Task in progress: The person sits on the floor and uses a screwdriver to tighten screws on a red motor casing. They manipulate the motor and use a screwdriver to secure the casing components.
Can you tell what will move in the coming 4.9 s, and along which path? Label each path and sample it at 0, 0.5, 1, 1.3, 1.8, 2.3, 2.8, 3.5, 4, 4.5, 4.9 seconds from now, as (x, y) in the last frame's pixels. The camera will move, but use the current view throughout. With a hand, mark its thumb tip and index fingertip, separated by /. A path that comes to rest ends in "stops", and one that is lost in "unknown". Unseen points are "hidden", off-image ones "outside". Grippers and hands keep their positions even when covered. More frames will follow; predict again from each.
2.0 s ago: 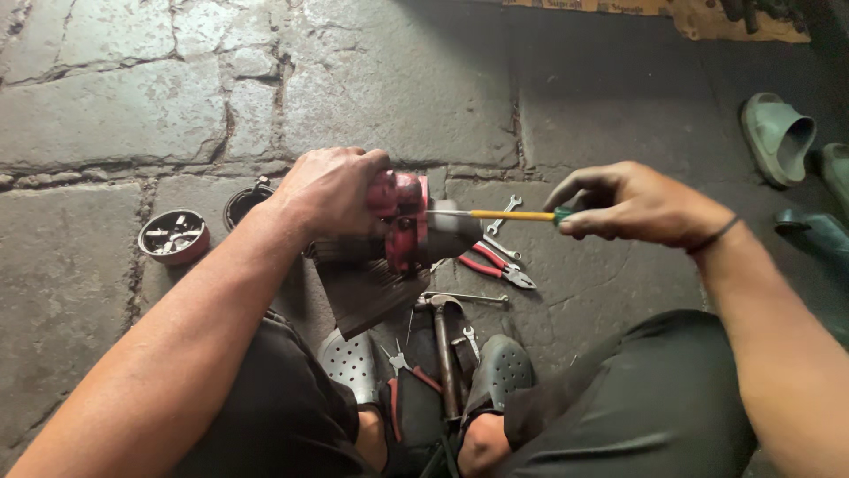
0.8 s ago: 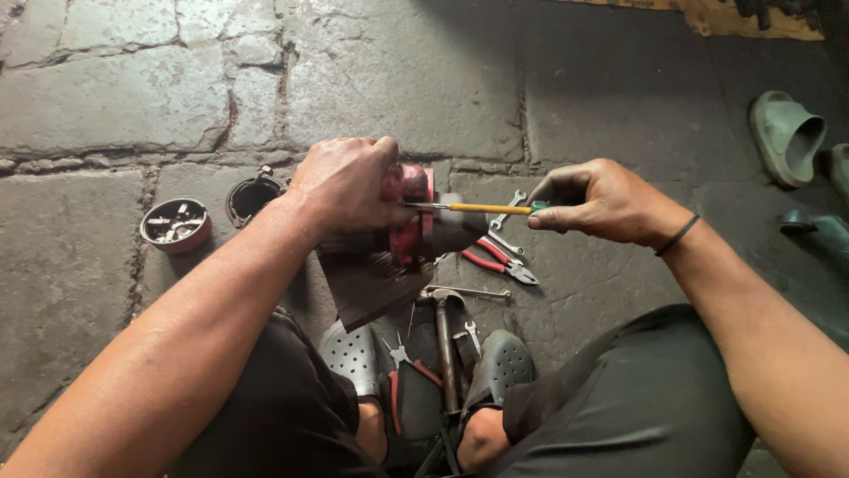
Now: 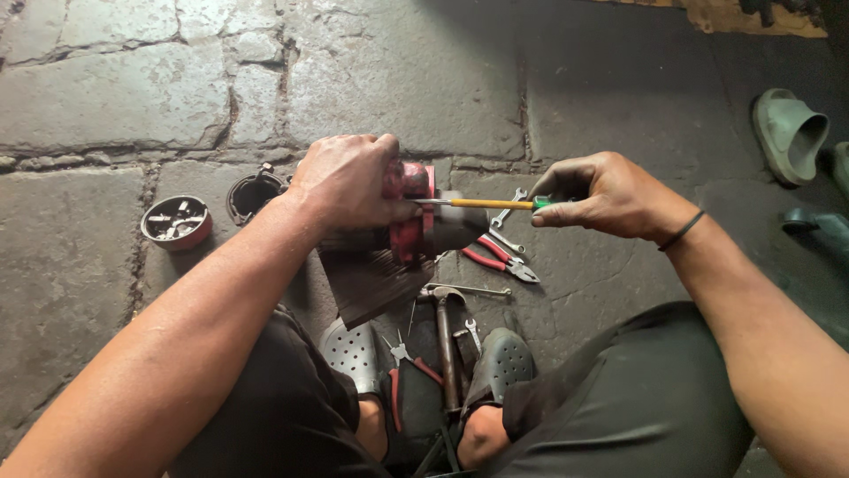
left hand: (411, 214)/(380, 164) (406, 216)/(381, 162) (409, 216)/(382, 164) (409, 214)/(383, 163) (409, 215)/(381, 162) (409, 214)/(381, 163) (398, 223)/(382, 164) (404, 232)/(381, 171) stops
right hand: (536, 223)/(534, 206) (535, 222)/(533, 196) (536, 221)/(534, 198) (535, 222)/(535, 200) (535, 221)/(535, 201) (536, 221)/(534, 200) (531, 195)/(536, 205) (542, 162)/(563, 191) (526, 160)/(546, 222) (531, 163)/(553, 196) (532, 171)/(551, 197)

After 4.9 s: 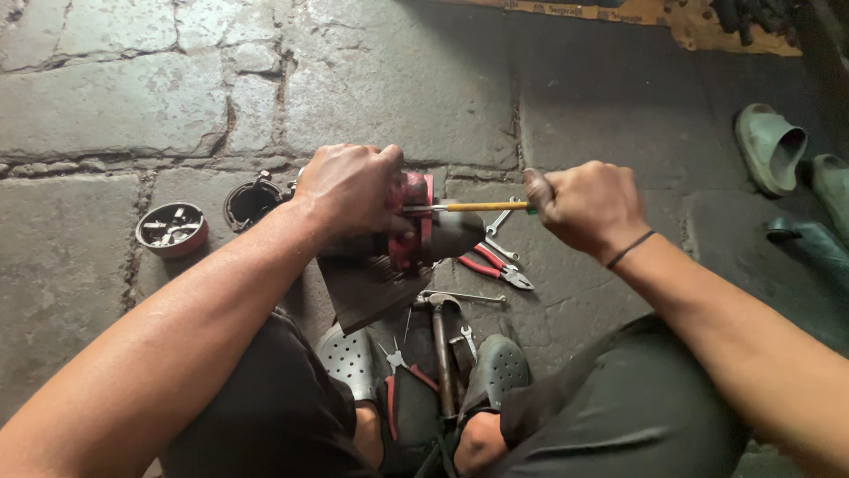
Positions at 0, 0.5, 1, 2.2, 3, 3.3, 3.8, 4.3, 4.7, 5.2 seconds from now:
yellow screwdriver with green handle: (508, 206) (505, 218) (503, 210) (504, 224) (502, 219) (503, 211) (505, 221) (506, 206) (504, 201) (506, 211)
right hand: (529, 178)/(548, 203) (510, 190)/(544, 242) (522, 186)/(547, 211) (519, 203)/(535, 243) (511, 203)/(535, 253) (520, 190)/(541, 214) (516, 199)/(538, 239) (522, 190)/(534, 201) (520, 180)/(545, 201) (529, 224)/(525, 205)

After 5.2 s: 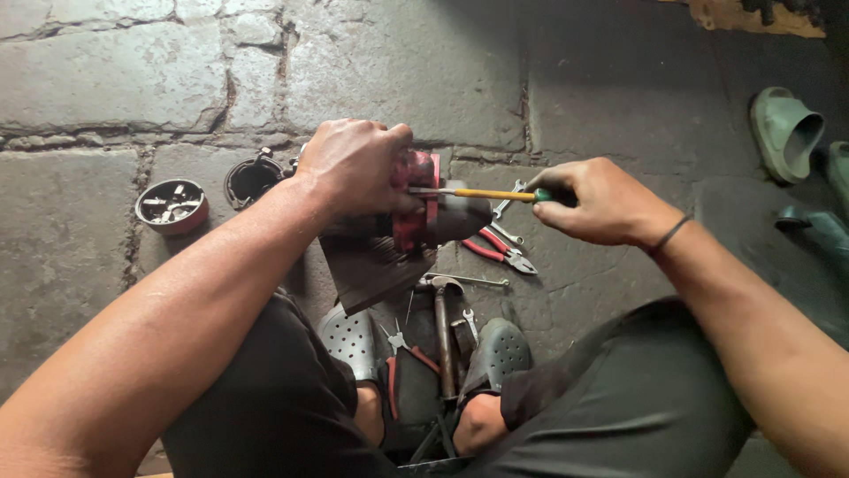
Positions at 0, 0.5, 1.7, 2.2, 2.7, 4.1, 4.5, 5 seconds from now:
yellow screwdriver with green handle: (513, 195) (513, 192) (512, 196) (513, 194) (514, 197) (499, 200) (493, 201) (495, 209)
right hand: (537, 208)/(532, 189) (541, 206)/(542, 186) (530, 216)/(526, 192) (542, 212)/(527, 188) (534, 220)/(525, 188) (502, 210)/(512, 198) (496, 209)/(495, 199) (490, 222)/(501, 199)

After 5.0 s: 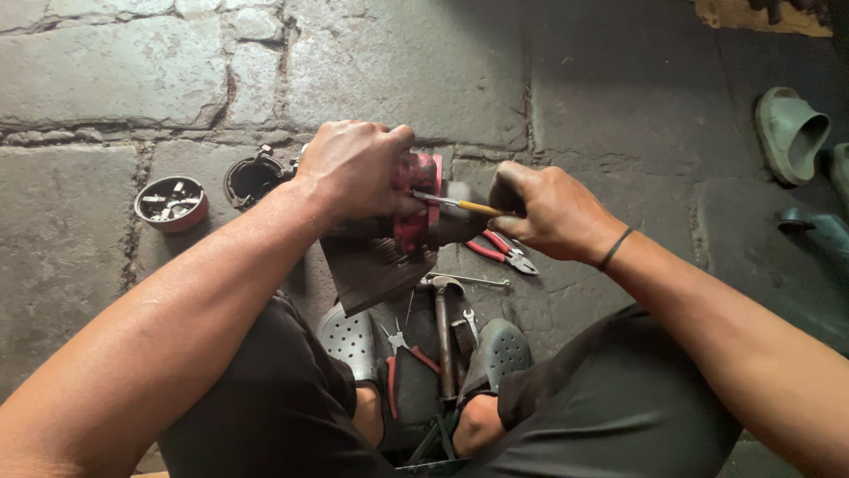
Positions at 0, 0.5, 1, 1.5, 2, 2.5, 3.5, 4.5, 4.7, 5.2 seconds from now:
yellow screwdriver with green handle: (496, 212) (483, 214) (489, 192) (480, 229) (476, 235) (477, 246) stops
right hand: (491, 225)/(503, 202) (489, 225)/(485, 209) (460, 203)/(476, 208) (443, 203)/(438, 210) (448, 202)/(441, 205) (448, 204)/(441, 209) (453, 199)/(440, 211) (455, 187)/(453, 215) (457, 187)/(453, 211) (448, 189)/(442, 211)

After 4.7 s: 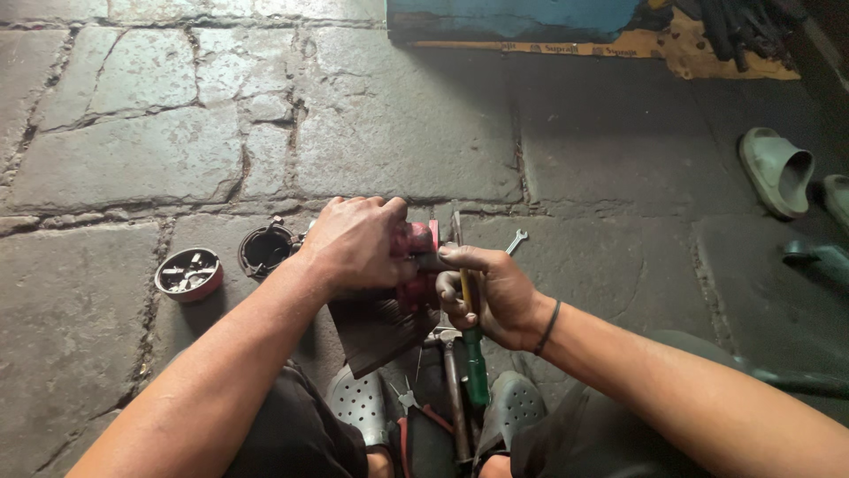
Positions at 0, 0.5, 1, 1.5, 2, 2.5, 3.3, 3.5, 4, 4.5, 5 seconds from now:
right hand: (448, 248)/(447, 270) (440, 251)/(436, 270) (438, 258)/(434, 270) stops

